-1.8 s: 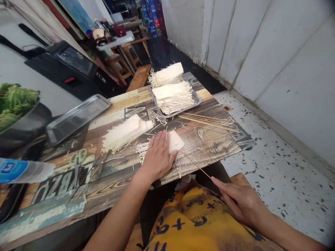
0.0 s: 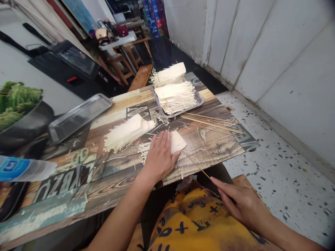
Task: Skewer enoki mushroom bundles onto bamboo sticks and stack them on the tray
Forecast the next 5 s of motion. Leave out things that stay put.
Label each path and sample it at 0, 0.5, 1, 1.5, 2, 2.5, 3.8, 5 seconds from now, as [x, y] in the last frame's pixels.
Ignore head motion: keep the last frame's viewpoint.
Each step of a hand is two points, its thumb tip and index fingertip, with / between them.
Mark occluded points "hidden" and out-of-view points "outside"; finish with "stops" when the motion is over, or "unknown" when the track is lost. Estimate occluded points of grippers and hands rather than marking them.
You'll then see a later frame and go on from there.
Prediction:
enoki mushroom bundle: [171, 143] [166, 144] [164, 145] [163, 144] [162, 144] [162, 144] [166, 144] hidden
bamboo skewer: [197, 165] [196, 165] [194, 165] [194, 164] [195, 165] [192, 164] [190, 161] [188, 159]
left hand: [178, 151]/[170, 134] [181, 156]/[174, 138] [181, 156]/[174, 138] [182, 162]/[177, 142] [185, 166]/[179, 146] [185, 166]/[179, 146] [165, 149]/[149, 133] unknown
right hand: [224, 190]/[210, 178] [222, 190]/[208, 176] [219, 189]/[204, 176] [220, 189]/[204, 175] [220, 191]/[204, 179] [214, 187]/[202, 178] [208, 184]/[199, 171] [206, 182]/[192, 166]

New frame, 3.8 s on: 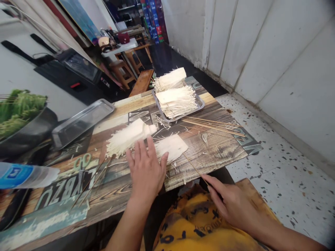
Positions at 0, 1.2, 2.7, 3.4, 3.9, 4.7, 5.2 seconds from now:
enoki mushroom bundle: [169, 149] hidden [170, 145] [171, 145] [149, 147] [137, 169] [158, 133]
bamboo skewer: [193, 166] [190, 163] [187, 163] [182, 156] [164, 158] [158, 167] [178, 140]
right hand: [212, 189]/[202, 176] [210, 188]/[195, 171] [203, 189]/[191, 175] [194, 175]/[185, 160] [178, 170]/[167, 160] [180, 173]/[165, 169] [207, 146]/[186, 146]

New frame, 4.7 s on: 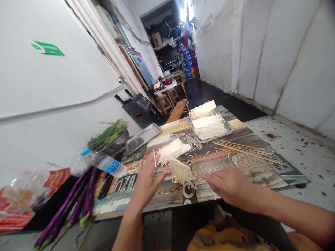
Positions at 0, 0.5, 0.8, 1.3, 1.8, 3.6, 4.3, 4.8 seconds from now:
enoki mushroom bundle: [181, 172] [196, 149] [205, 163] [206, 163] [206, 163] [205, 110] [207, 121] [206, 122]
bamboo skewer: [195, 174] [209, 156] [217, 180] [218, 182] [215, 180] [190, 99] [195, 115] hidden
left hand: [169, 169]/[160, 151] [188, 153]/[191, 152] [182, 176]/[191, 166] [205, 192]/[205, 173] [205, 191]/[205, 172] [195, 111]/[196, 111] [198, 121]/[196, 122] [184, 132]/[182, 135]
right hand: [211, 181]/[199, 176] [233, 163]/[215, 162] [235, 187]/[223, 182] [242, 194]/[226, 183] [234, 189]/[222, 181] [237, 174]/[231, 167] [238, 174]/[229, 170] [241, 156]/[240, 159]

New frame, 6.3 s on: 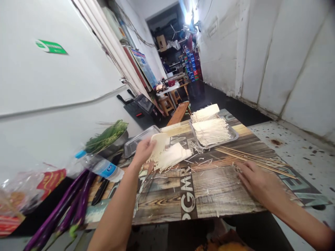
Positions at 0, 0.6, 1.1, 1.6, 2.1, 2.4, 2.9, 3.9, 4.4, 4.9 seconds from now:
enoki mushroom bundle: [159, 146] [199, 185] [204, 177] [206, 174] [206, 174] [206, 174] [207, 174] [204, 174] [203, 173] [198, 173]
bamboo skewer: hidden [230, 202] [236, 196] [230, 198] [229, 199] [229, 198] [229, 197] [227, 196] [225, 194] [224, 194]
left hand: [156, 140]/[158, 138] [209, 174]/[211, 172] [210, 189]/[210, 168] [212, 184]/[207, 166] [210, 181]/[207, 165] stops
right hand: [239, 173]/[238, 170] [254, 230]/[240, 226] [264, 231]/[247, 211] [264, 238]/[244, 218] [263, 239]/[243, 218] [263, 236]/[243, 216] [260, 233]/[241, 214] [259, 232]/[239, 211] [255, 227]/[240, 210] [254, 230]/[237, 208]

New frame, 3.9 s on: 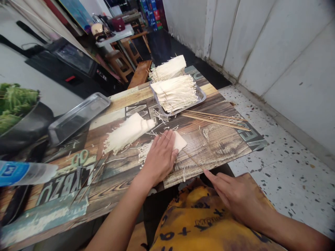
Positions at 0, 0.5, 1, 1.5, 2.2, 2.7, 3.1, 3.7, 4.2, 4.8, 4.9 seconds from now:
enoki mushroom bundle: [170, 144] [168, 144] [163, 145] [163, 145] [163, 145] [163, 146] [169, 144] stops
bamboo skewer: [194, 160] [192, 159] [191, 158] [190, 158] [189, 158] [186, 157] [187, 157] [188, 161] [186, 156] [183, 151] [184, 154]
right hand: [219, 182]/[204, 171] [217, 181]/[205, 170] [215, 181]/[202, 168] [210, 181]/[198, 167] [208, 181]/[196, 168] [200, 177]/[191, 166] [202, 178]/[193, 164] [209, 183]/[196, 169] [201, 179]/[191, 163] [194, 167]/[187, 158] [195, 169]/[188, 161]

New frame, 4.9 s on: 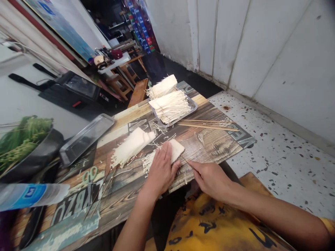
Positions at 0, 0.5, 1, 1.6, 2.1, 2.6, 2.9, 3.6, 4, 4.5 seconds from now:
enoki mushroom bundle: [170, 151] [144, 163] [114, 181] [166, 168] [166, 87] [167, 95] [167, 98] stops
bamboo skewer: [184, 159] [161, 185] [150, 196] [181, 167] [141, 62] hidden hidden hidden hidden hidden
enoki mushroom bundle: [129, 145] [129, 145] [129, 145] [129, 145] [129, 145] [129, 145] [129, 145] [138, 139] [137, 139] [114, 147]
left hand: [179, 162]/[173, 144] [156, 166]/[131, 153] [140, 178]/[93, 172] [149, 165]/[156, 165] [150, 85]/[151, 87] unknown
right hand: [195, 170]/[188, 165] [168, 192]/[156, 183] [151, 203]/[134, 197] [194, 162]/[182, 166] [204, 152]/[195, 152] [207, 148]/[199, 147] [213, 123]/[213, 123] unknown

